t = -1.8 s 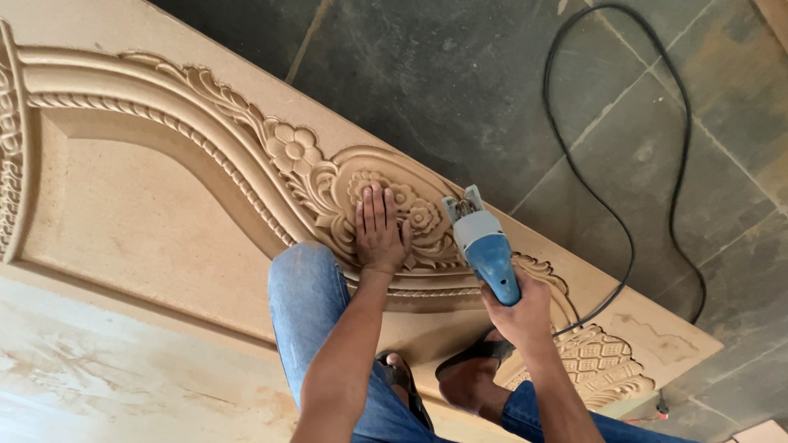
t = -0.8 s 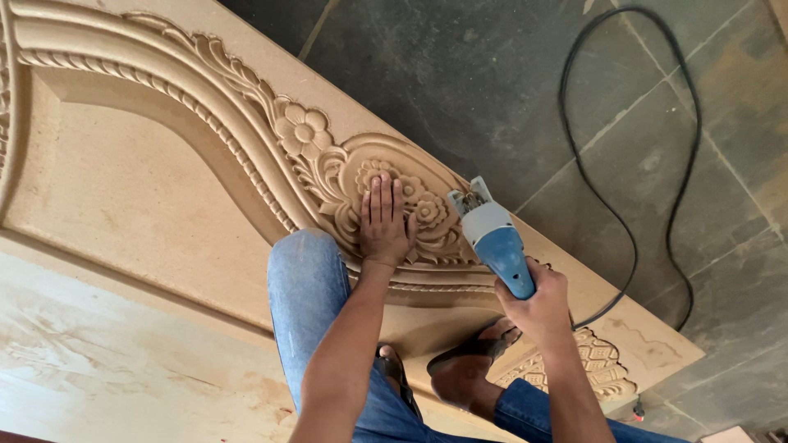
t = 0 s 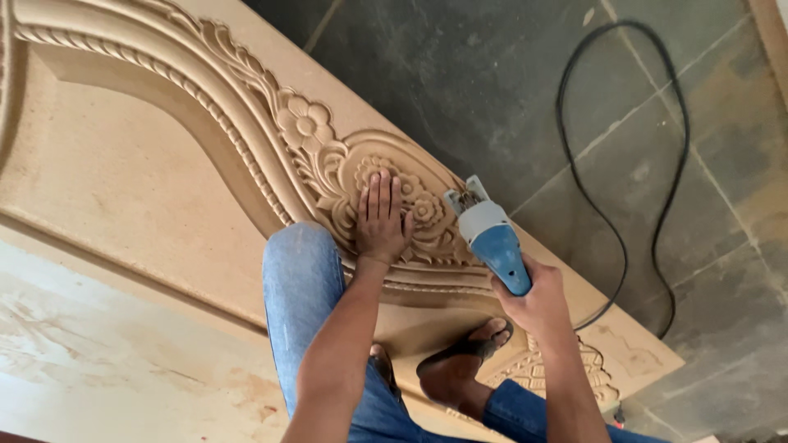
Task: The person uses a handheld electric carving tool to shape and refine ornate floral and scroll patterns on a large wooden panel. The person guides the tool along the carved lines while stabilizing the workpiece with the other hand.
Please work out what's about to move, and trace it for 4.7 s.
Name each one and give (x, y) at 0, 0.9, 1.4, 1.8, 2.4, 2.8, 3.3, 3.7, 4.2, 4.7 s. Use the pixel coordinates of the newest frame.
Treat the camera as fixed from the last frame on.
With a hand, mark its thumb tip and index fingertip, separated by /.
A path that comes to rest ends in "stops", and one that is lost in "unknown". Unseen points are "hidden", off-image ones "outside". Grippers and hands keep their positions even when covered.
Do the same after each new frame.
blue and grey corded jigsaw: (492, 235) (488, 229) (487, 226) (487, 223) (487, 219) (487, 219) (488, 222) (492, 227) (495, 227) (486, 218)
right hand: (494, 276)/(500, 267) (488, 270)/(495, 260) (490, 268)/(498, 259) (492, 263)/(501, 257) (492, 260)/(501, 250) (492, 259)/(501, 251) (491, 264)/(499, 255) (497, 268)/(504, 261) (501, 270)/(505, 258) (493, 260)/(500, 248)

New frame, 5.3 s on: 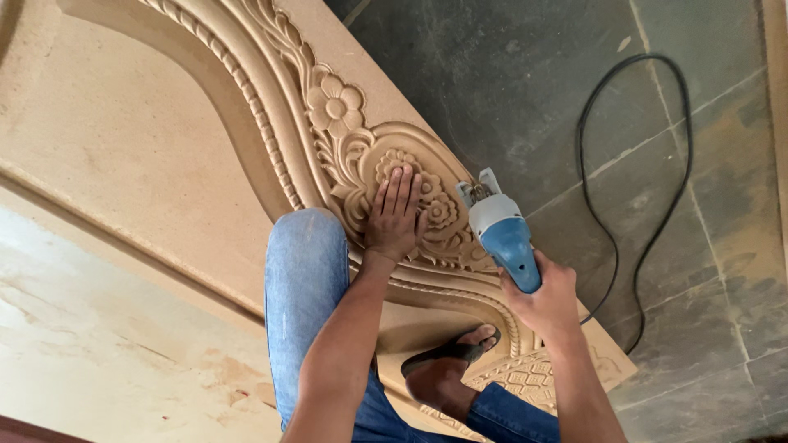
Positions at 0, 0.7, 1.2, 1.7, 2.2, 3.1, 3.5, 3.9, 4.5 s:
blue and grey corded jigsaw: (501, 229) (500, 228) (508, 249) (502, 239) (499, 226) (499, 230) (499, 225) stops
right hand: (504, 273)/(512, 264) (504, 271)/(510, 254) (504, 291)/(515, 281) (501, 279)/(508, 271) (501, 271)/(510, 263) (503, 275)/(511, 266) (502, 269)/(510, 262) stops

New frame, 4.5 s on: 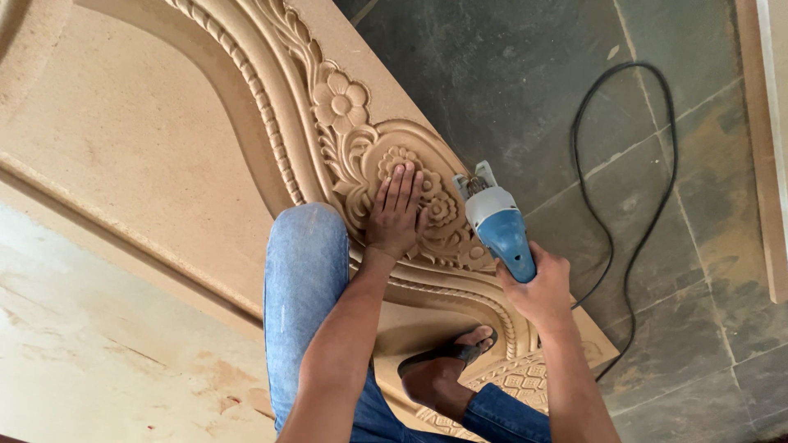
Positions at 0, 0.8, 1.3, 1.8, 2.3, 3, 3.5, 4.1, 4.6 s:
right hand: (502, 263)/(510, 258) (496, 257)/(504, 248) (507, 279)/(514, 264) (504, 270)/(515, 258) (502, 265)/(513, 254) (503, 262)/(512, 248) (509, 263)/(517, 248) (505, 263)/(512, 251) (506, 257)/(512, 248)

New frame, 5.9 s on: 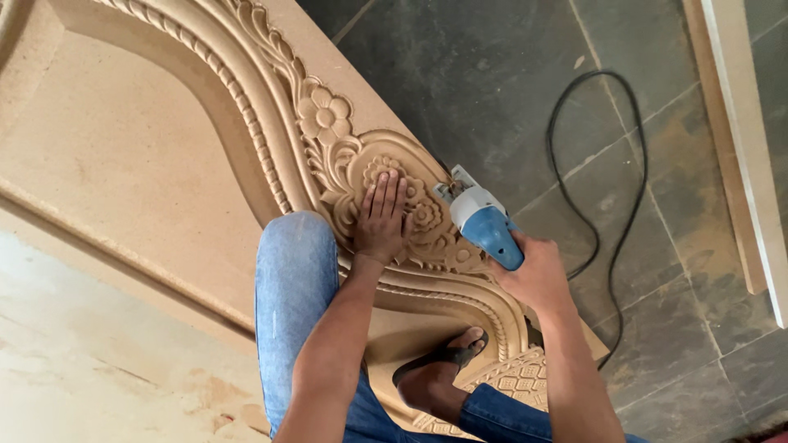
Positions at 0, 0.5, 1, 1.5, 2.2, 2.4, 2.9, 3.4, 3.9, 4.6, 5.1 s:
blue and grey corded jigsaw: (481, 217) (481, 211) (480, 212) (481, 210) (480, 209) (479, 207) (491, 214) (487, 206) (482, 203) stops
left hand: (410, 212)/(402, 177) (411, 210)/(402, 175) (411, 210)/(401, 175) (413, 209)/(404, 174) (413, 210)/(406, 175) (414, 209)/(406, 174) (416, 204)/(411, 171) (421, 207)/(434, 177) stops

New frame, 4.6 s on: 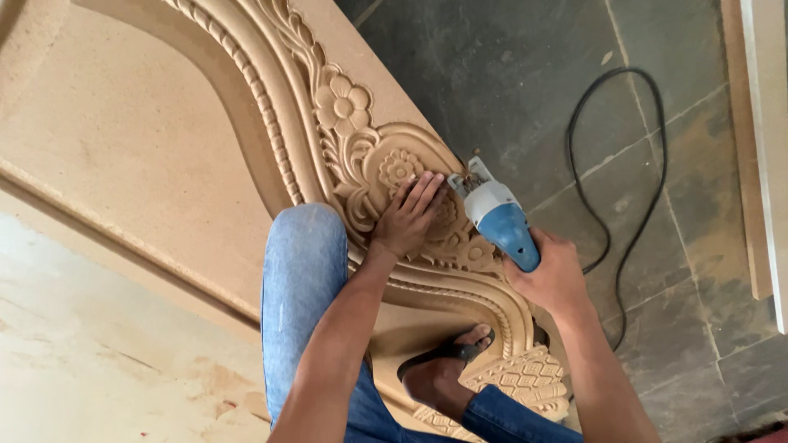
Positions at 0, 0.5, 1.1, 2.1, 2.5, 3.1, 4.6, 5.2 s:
left hand: (430, 212)/(443, 183) (428, 211)/(441, 182) (428, 209)/(441, 180) (430, 210)/(439, 179) (427, 212)/(437, 180) (425, 210)/(433, 178) (459, 190)/(455, 175) (463, 193)/(454, 185)
right hand: (511, 256)/(520, 244) (508, 252)/(517, 237) (507, 250)/(514, 231) (511, 251)/(517, 235) (513, 248)/(518, 230) (515, 252)/(519, 227) (521, 258)/(526, 238) (520, 268)/(523, 255)

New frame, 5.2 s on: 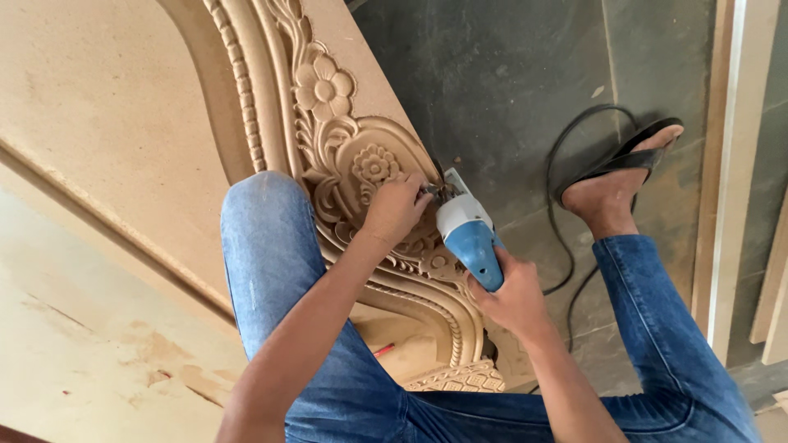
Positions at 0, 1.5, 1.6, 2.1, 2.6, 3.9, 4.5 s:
blue and grey corded jigsaw: (468, 229) (470, 219) (469, 218) (468, 215) (466, 212) (463, 205) (467, 214)
left hand: (428, 196)/(420, 187) (427, 189)/(417, 183) (427, 189)/(418, 183) (425, 188)/(416, 182) (425, 186)/(416, 180) (423, 178)/(414, 172) (428, 187)/(416, 179)
right hand: (472, 274)/(477, 262) (470, 262)/(479, 254) (470, 262)/(478, 254) (470, 259)/(479, 250) (471, 255)/(479, 246) (467, 253)/(474, 243) (475, 260)/(479, 249)

